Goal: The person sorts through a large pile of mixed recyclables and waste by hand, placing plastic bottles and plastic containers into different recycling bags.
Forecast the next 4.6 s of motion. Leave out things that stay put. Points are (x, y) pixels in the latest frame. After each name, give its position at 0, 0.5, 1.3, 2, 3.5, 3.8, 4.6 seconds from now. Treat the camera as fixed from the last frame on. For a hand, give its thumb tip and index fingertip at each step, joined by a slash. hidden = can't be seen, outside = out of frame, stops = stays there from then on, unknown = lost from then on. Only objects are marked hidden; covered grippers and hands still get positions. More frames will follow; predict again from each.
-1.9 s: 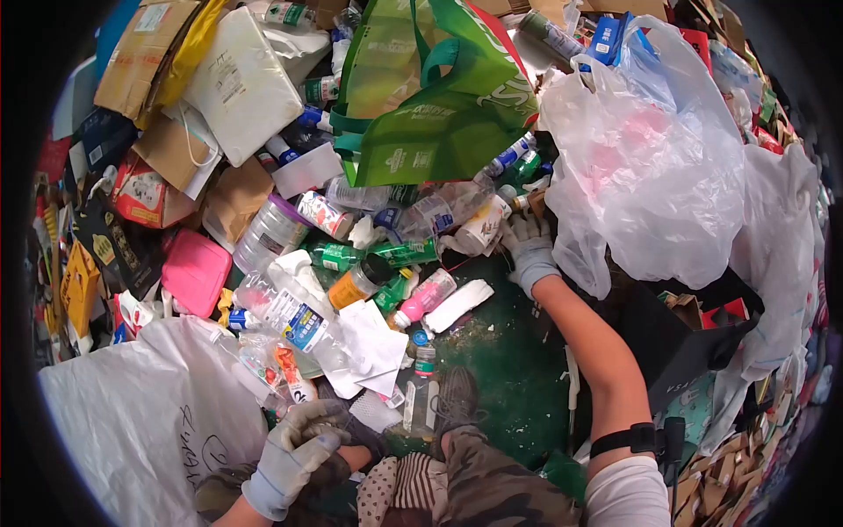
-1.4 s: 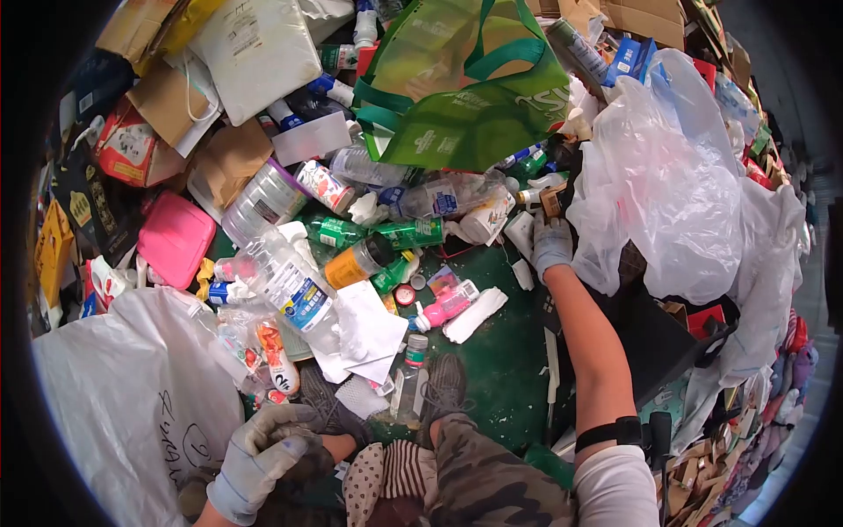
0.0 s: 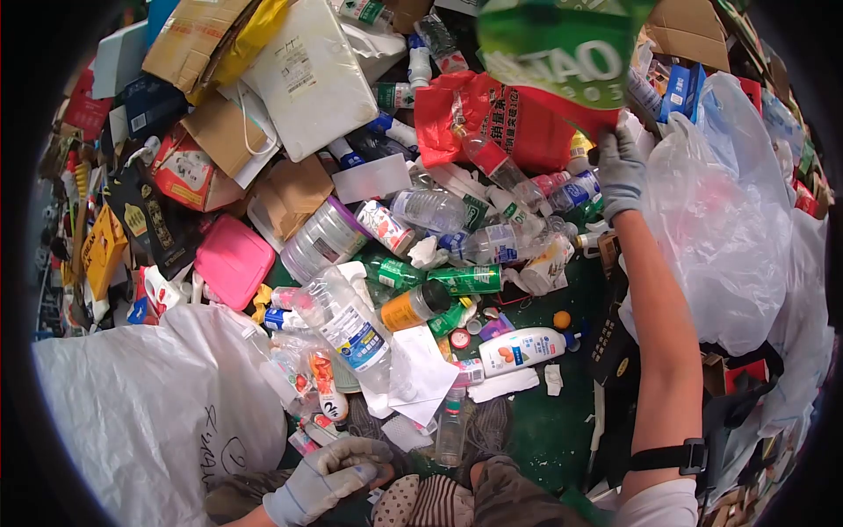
green Tsingtao tote bag: (560, 53) (638, 44) (733, 53) stops
white lotion bottle with blue pump: (523, 349) (512, 353) (452, 390) hidden (433, 408) stops
clear water bottle with blue label: (349, 329) (349, 329) (349, 329) (349, 329) (330, 433) (344, 422) (245, 405)
large clear ribbed plastic bottle: hidden hidden hidden (432, 390) hidden hidden (378, 330)
left hand: (370, 464)/(383, 446) (374, 455)/(387, 438) (377, 459)/(385, 443) (454, 397)/(436, 373) outside outside/(423, 521) (300, 506)/(305, 481)
right hand: (608, 132)/(606, 130) (532, 348)/(521, 320) (469, 364)/(471, 325) (440, 358)/(442, 316) unknown

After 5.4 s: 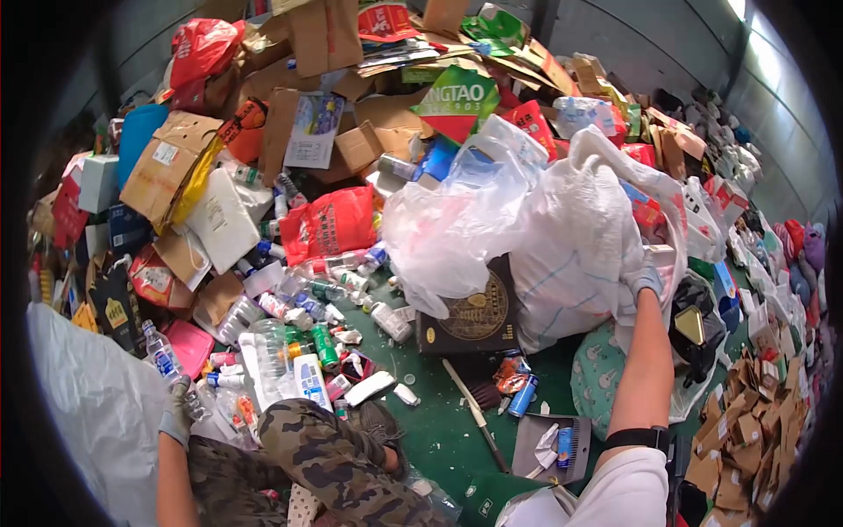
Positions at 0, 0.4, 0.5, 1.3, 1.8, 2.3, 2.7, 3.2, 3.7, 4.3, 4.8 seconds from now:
clear water bottle with blue label: (169, 366) (165, 354) (169, 349) (392, 200) (565, 323) (516, 335) stops
white woven sack with blue stripes: (586, 244) (587, 247) (592, 247) (547, 306) stops
large clear ribbed plastic bottle: (273, 353) (273, 353) (273, 353) (273, 353) (273, 353) (273, 353) (267, 346) (319, 286) (329, 295) (302, 332) (285, 310)
white plastic tray: (256, 369) (256, 369) (256, 369) (256, 369) (256, 369) (256, 369) (256, 369) (272, 342) (255, 399) stops
silver tin with purple rim: (240, 320) (240, 320) (240, 320) (240, 320) (240, 320) (240, 320) (240, 320) (240, 320) (222, 315) (226, 334) (226, 334)
green plastic soda bottle: hidden hidden hidden hidden hidden hidden hidden (242, 309) (242, 309) (266, 321) (214, 310)
left hand: (184, 375)/(186, 377) (180, 369)/(181, 370) (182, 369)/(184, 368) (366, 351)/(364, 250) (548, 337)/(574, 274) (225, 384)/(217, 373) (271, 371)/(254, 368) (247, 315)/(239, 306) (228, 312)/(216, 302) (270, 318)/(280, 322) (221, 320)/(240, 310)
right hand: (625, 275)/(652, 250) (657, 257)/(654, 254) (659, 242)/(656, 239) (411, 411)/(415, 391) (493, 423)/(501, 389) (348, 392)/(337, 369) (276, 369)/(294, 350) (306, 311)/(327, 288) (311, 322)/(329, 301) (294, 332)/(300, 326) (277, 319)/(275, 315)

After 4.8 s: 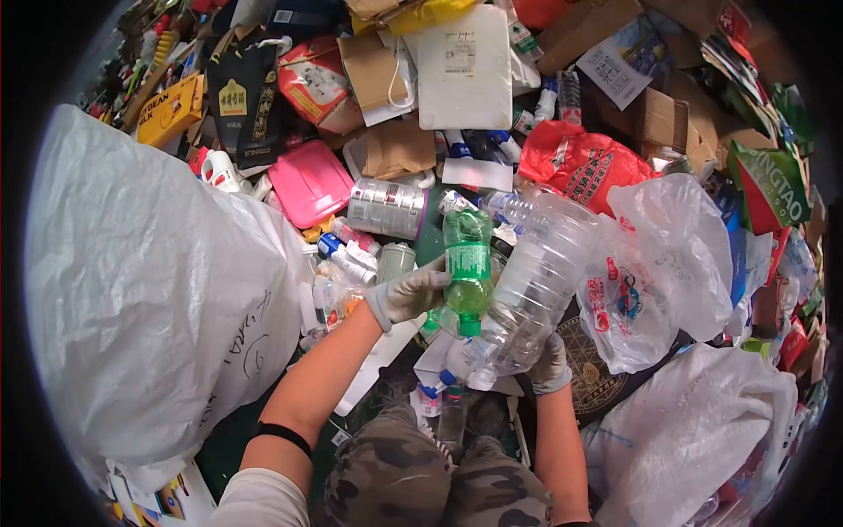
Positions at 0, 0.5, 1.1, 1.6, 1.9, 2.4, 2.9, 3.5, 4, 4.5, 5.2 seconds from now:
large clear ribbed plastic bottle: (533, 283) (730, 430) (763, 490) (782, 432) (774, 447) (772, 439) stops
green plastic soda bottle: (468, 263) hidden hidden hidden hidden hidden outside outside outside outside outside

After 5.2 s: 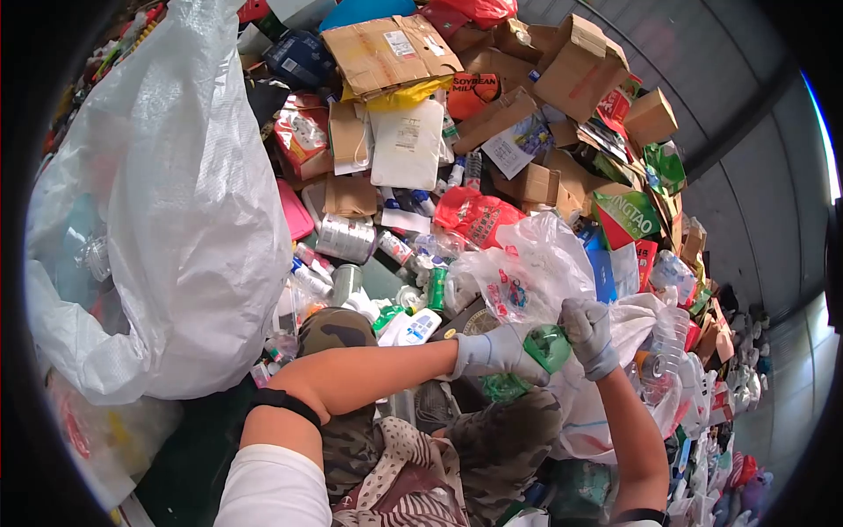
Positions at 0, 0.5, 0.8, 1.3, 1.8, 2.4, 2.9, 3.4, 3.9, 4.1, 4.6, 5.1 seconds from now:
white lotion bottle with blue pump: (425, 342) (425, 342) (425, 342) (425, 342) (425, 342) (425, 342) (425, 342) (425, 342) (425, 342) (425, 342) (425, 342) (419, 322)
white plastic tray: (478, 383) (478, 383) (478, 383) (478, 383) (478, 383) (478, 383) (478, 383) (478, 383) (478, 383) (478, 383) (343, 340) (328, 296)
green plastic soda bottle: (529, 360) (501, 329) (503, 338) (518, 340) (544, 338) (561, 307) hidden hidden (668, 442) (648, 412) (644, 404) (644, 404)
left hand: (545, 376)/(549, 359) (528, 330)/(544, 329) (513, 334)/(537, 332) (513, 332)/(527, 330) (542, 324)/(550, 331) (566, 305)/(568, 289) (512, 300)/(504, 293) (484, 293)/(478, 296) (478, 320)/(473, 315) (484, 322)/(479, 317) (324, 322)/(316, 313) (327, 339)/(310, 316)
right hand: (567, 303)/(566, 330) (567, 286)/(560, 307) (566, 334)/(552, 296) (572, 327)/(571, 315) (590, 326)/(590, 327) (548, 345)/(554, 315) unknown

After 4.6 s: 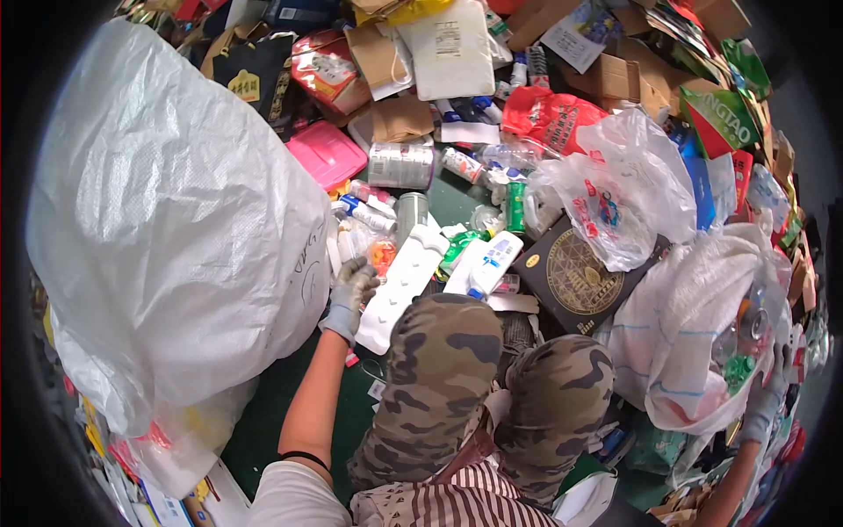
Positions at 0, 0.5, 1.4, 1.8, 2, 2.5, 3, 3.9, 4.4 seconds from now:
white lotion bottle with blue pump: (495, 261) (494, 248) (475, 260) (509, 258) (507, 256) (711, 353) (765, 387) (596, 443) (596, 443)
white woven sack with blue stripes: (698, 329) (698, 329) (698, 329) (698, 329) (698, 329) (698, 329) (698, 329) (775, 442) (659, 370)
white plastic tray: (400, 287) (389, 237) hidden hidden hidden hidden hidden hidden hidden
drink bottle with orange and white label: (382, 256) (396, 248) (419, 237) (479, 240) (480, 236) (759, 322) (789, 392) (756, 409) (737, 417)
small clear bottle with white cap: hidden (361, 204) (361, 204) (352, 220) (359, 215) (518, 179) hidden hidden hidden
left hand: (373, 271)/(366, 261) (390, 283)/(368, 260) (432, 256)/(409, 239) (364, 257)/(327, 249) (373, 250)/(330, 244) (476, 237)/(426, 164) (791, 382)/(803, 313) (758, 419)/(768, 399) (700, 246)/(699, 219)
right hand: (765, 373)/(778, 343) (484, 272)/(466, 255) (480, 239)/(461, 240) (523, 233)/(494, 231) (522, 226)/(498, 227) (763, 386)/(757, 339) (789, 375)/(787, 361) unknown

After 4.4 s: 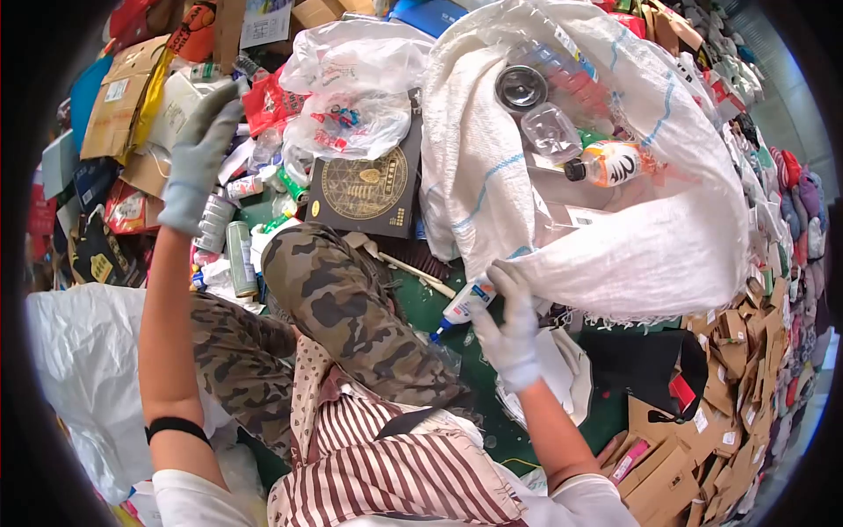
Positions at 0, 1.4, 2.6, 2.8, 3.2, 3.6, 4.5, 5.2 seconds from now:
white lotion bottle with blue pump: (469, 302) (450, 259) hidden hidden hidden hidden (565, 65) hidden
white woven sack with blue stripes: (580, 165) (580, 165) (580, 165) (580, 165) (580, 165) (580, 165) (580, 165) (427, 140)
flat clear bottle with red and white label: hidden hidden (234, 337) (180, 316) (171, 308) (184, 327) (597, 109) hidden
left hand: (226, 112)/(229, 93) (277, 377)/(280, 378) (244, 342)/(230, 347) (198, 335)/(174, 326) (251, 381)/(250, 402) (223, 363)/(229, 353) (439, 174)/(420, 181) (386, 36)/(399, 40)
right hand: (496, 307)/(516, 276) (481, 334)/(503, 245) (174, 219)/(165, 176) (170, 312)/(172, 281) (154, 296)/(159, 279) (160, 299)/(171, 304) (594, 73)/(608, 35) (536, 57)/(531, 49)

